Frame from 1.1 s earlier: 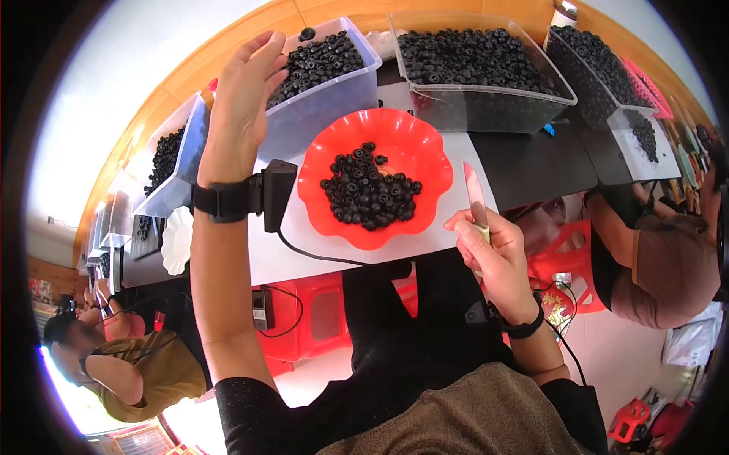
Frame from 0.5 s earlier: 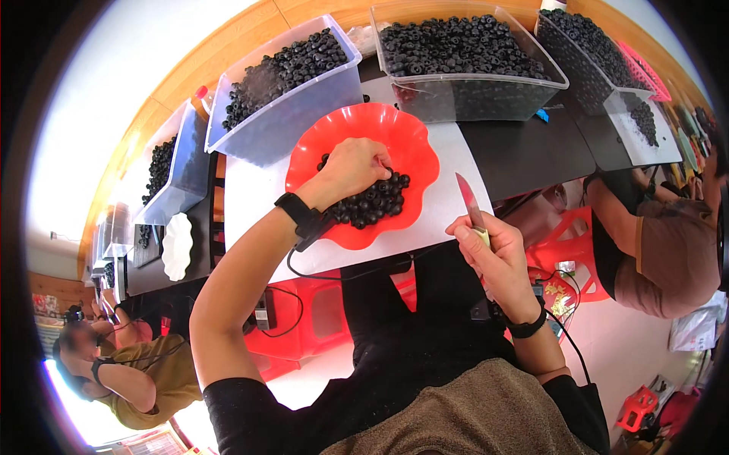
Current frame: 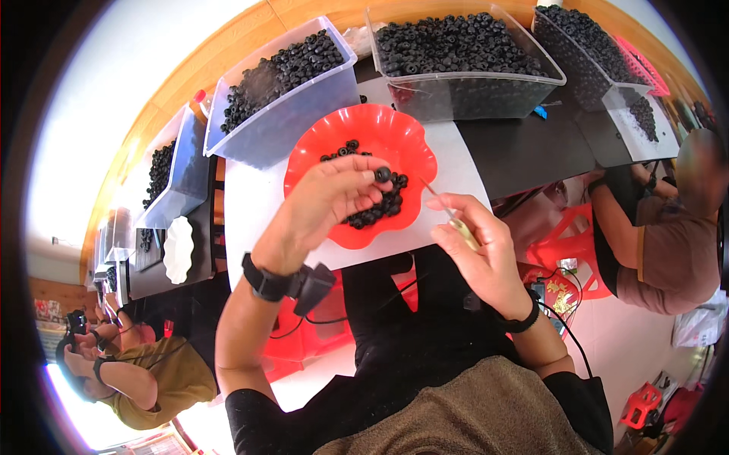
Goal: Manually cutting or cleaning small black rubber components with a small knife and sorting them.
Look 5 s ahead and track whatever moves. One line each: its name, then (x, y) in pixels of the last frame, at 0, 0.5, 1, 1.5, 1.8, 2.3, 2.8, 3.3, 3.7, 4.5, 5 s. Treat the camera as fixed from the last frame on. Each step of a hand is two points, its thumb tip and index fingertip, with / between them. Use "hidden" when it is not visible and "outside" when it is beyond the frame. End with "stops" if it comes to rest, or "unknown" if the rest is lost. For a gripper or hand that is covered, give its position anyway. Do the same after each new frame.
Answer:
small knife with pale handle: (451, 216) (395, 229) (394, 253) (392, 253) (391, 249) (400, 235) (384, 233) (400, 246) (394, 259) (409, 231) (464, 223)
small black rubber ring: (383, 174) (386, 233) (363, 234) (360, 236) (355, 236) (358, 248) (373, 251) (366, 244) (365, 241) (400, 262) hidden
left hand: (368, 173)/(384, 168) (369, 229)/(382, 221) (348, 238)/(355, 227) (346, 246)/(351, 229) (343, 246)/(343, 237) (348, 250)/(351, 224) (365, 252)/(363, 227) (355, 244)/(359, 227) (350, 250)/(352, 236) (390, 255)/(392, 234) (259, 54)/(266, 53)
right hand: (433, 232)/(435, 208) (388, 243)/(387, 214) (388, 268)/(401, 246) (386, 269)/(401, 246) (389, 256)/(405, 237) (390, 253)/(402, 237) (378, 253)/(372, 246) (396, 265)/(405, 240) (388, 274)/(400, 250) (404, 254)/(402, 244) (446, 236)/(443, 239)

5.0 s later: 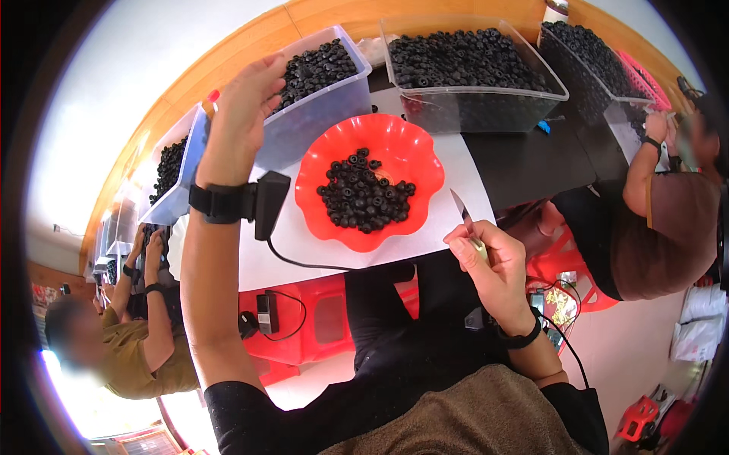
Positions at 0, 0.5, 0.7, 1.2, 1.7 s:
small knife with pale handle: (470, 230) (481, 242) (485, 242) (440, 243) (409, 260)
small black rubber ring: hidden hidden hidden (385, 203) (381, 238)
left hand: (280, 58)/(286, 58) (374, 167)/(372, 159) (372, 166)/(371, 157) (370, 201)/(377, 193) (368, 242)/(375, 234)
right hand: (453, 241)/(450, 244) (463, 252)/(461, 252) (468, 253)/(466, 253) (441, 254)/(442, 245) (402, 274)/(416, 253)

